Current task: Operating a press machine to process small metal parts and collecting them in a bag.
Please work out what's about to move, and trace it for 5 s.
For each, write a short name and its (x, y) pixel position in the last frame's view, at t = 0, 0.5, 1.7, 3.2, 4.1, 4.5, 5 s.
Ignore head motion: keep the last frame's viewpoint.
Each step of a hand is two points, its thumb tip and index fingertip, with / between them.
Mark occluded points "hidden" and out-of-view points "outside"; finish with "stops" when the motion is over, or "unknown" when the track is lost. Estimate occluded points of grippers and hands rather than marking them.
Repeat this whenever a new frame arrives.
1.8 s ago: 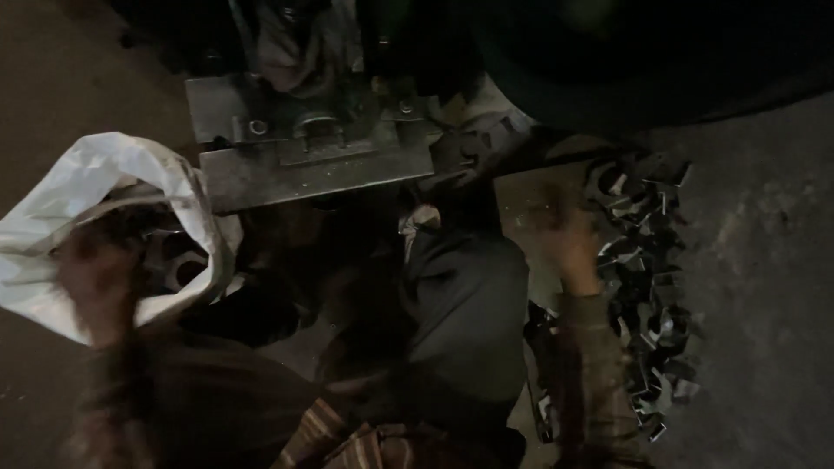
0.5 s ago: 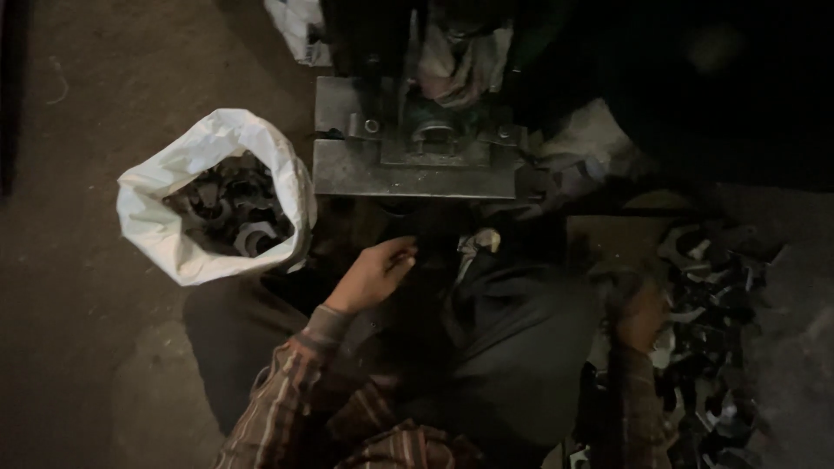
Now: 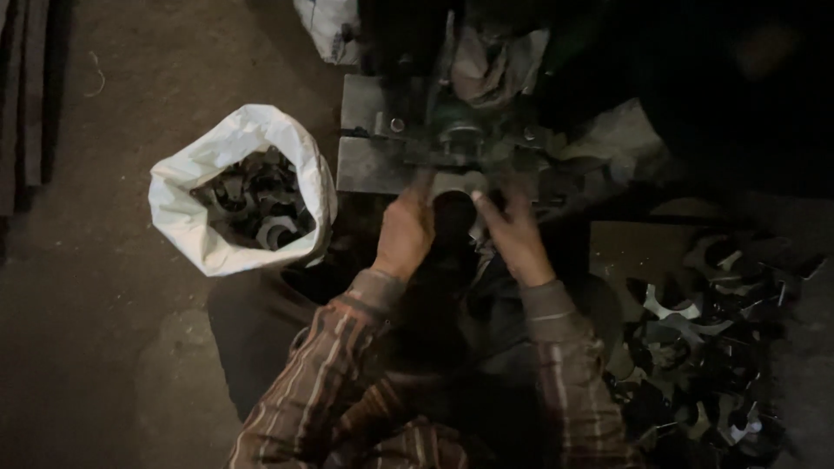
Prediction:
U-shaped metal plate: (456, 184) (443, 149) hidden hidden hidden hidden hidden
U-shaped metal plate: hidden hidden hidden hidden (484, 223) (482, 235) (467, 179)
left hand: (431, 206)/(433, 171) (421, 172)/(406, 136) (493, 257)/(503, 253) (255, 201)/(245, 194) (490, 265)/(487, 262) (457, 251)/(448, 234) (434, 204)/(425, 161)
right hand: (481, 198)/(505, 176) (457, 195)/(482, 165) (589, 271)/(591, 267) (700, 312)/(716, 312) (518, 253)/(496, 241) (469, 257)/(445, 246) (477, 226)/(501, 201)

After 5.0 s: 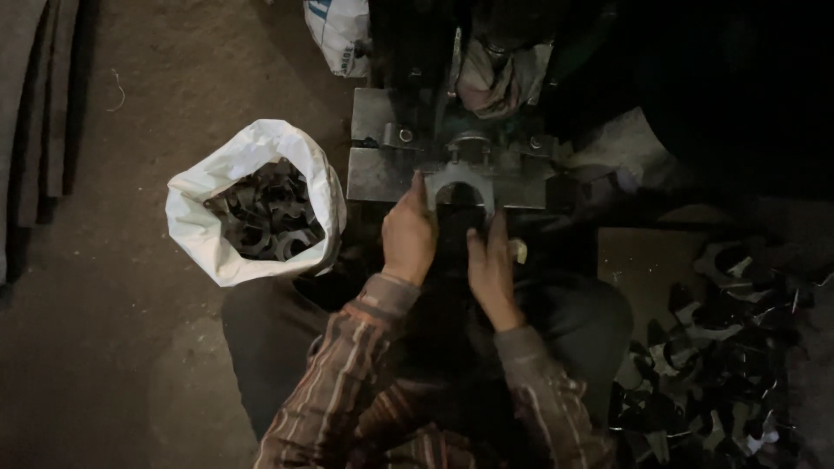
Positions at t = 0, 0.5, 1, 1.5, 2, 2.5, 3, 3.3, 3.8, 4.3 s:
U-shaped metal plate: (460, 181) (454, 154) (274, 183) hidden hidden hidden hidden hidden hidden hidden
U-shaped metal plate: hidden hidden hidden (707, 292) (506, 206) (447, 150) (362, 167) hidden hidden hidden
U-shaped metal plate: hidden hidden hidden hidden hidden hidden hidden hidden (683, 283) (599, 227)
left hand: (428, 207)/(417, 165) (428, 180)/(412, 136) (273, 218)/(268, 215) (387, 251)/(386, 225) (491, 249)/(468, 206) (421, 178)/(407, 144) (347, 194)/(343, 171) (225, 218)/(210, 213) (436, 255)/(434, 229) (517, 284)/(505, 228)
right hand: (472, 228)/(496, 202) (466, 194)/(491, 169) (640, 267)/(641, 264) (718, 287)/(716, 275) (546, 221)/(551, 199) (456, 195)/(484, 166) (471, 215)/(492, 178) (680, 291)/(690, 299) (677, 299)/(677, 303) (655, 264)/(647, 264)

